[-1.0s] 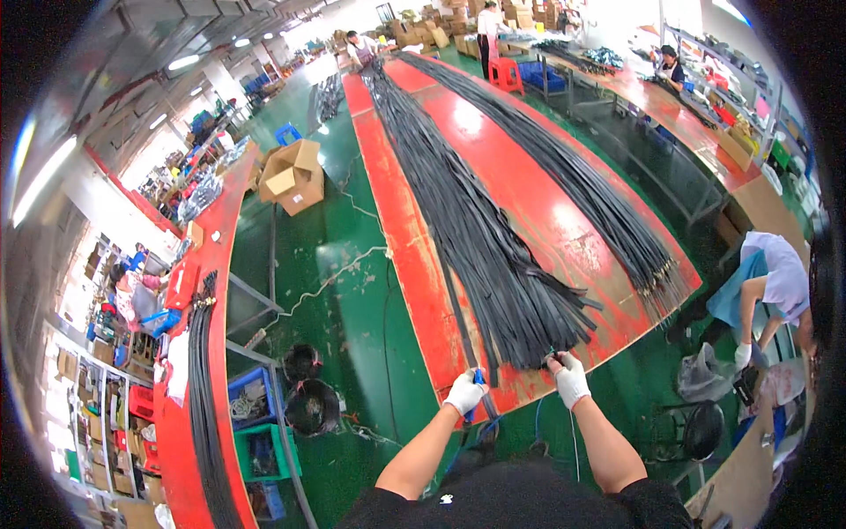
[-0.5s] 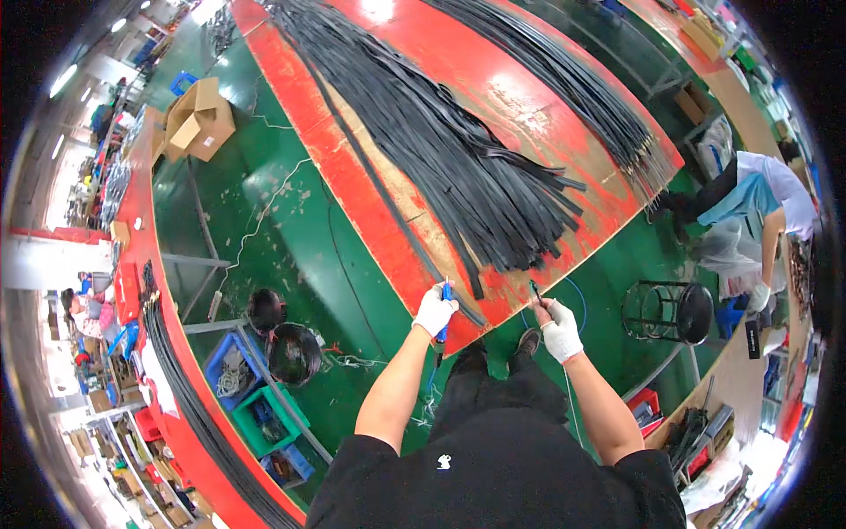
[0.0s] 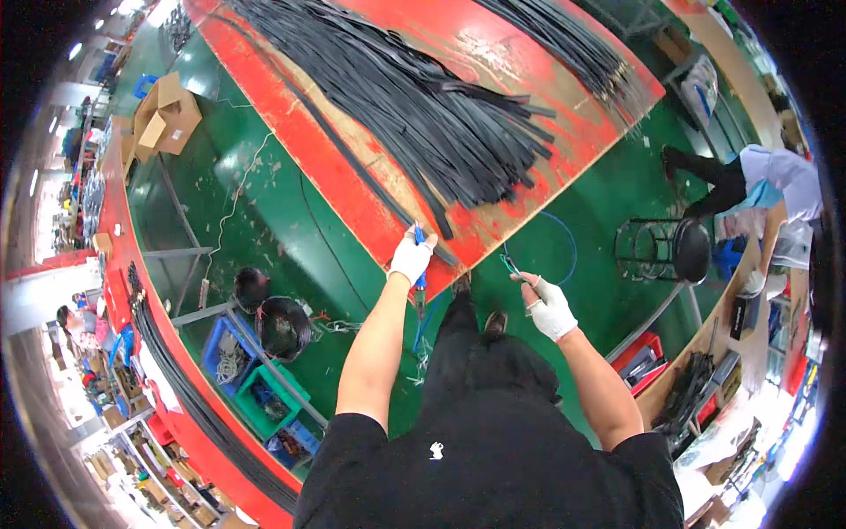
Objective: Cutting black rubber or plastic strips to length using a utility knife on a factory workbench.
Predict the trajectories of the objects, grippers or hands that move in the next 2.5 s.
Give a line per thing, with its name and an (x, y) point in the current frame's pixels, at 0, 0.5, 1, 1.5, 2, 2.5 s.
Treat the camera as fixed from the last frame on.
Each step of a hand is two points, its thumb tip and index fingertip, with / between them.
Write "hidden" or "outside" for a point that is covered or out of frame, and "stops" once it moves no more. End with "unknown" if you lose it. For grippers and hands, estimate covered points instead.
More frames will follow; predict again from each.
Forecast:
blue handheld tool: (419, 246) (411, 232) (422, 226) (425, 225) (415, 223) (423, 224)
long thin wire with green loop and black tip: (518, 275) (488, 312) (484, 308) stops
left hand: (433, 237)/(419, 226) (424, 240)/(409, 214) (431, 236)/(425, 209) (431, 236)/(423, 210) (425, 236)/(421, 212) (431, 233)/(416, 216)
right hand: (523, 287)/(516, 281) (496, 322)/(492, 318) (489, 316)/(485, 312) (484, 315)/(482, 314) stops

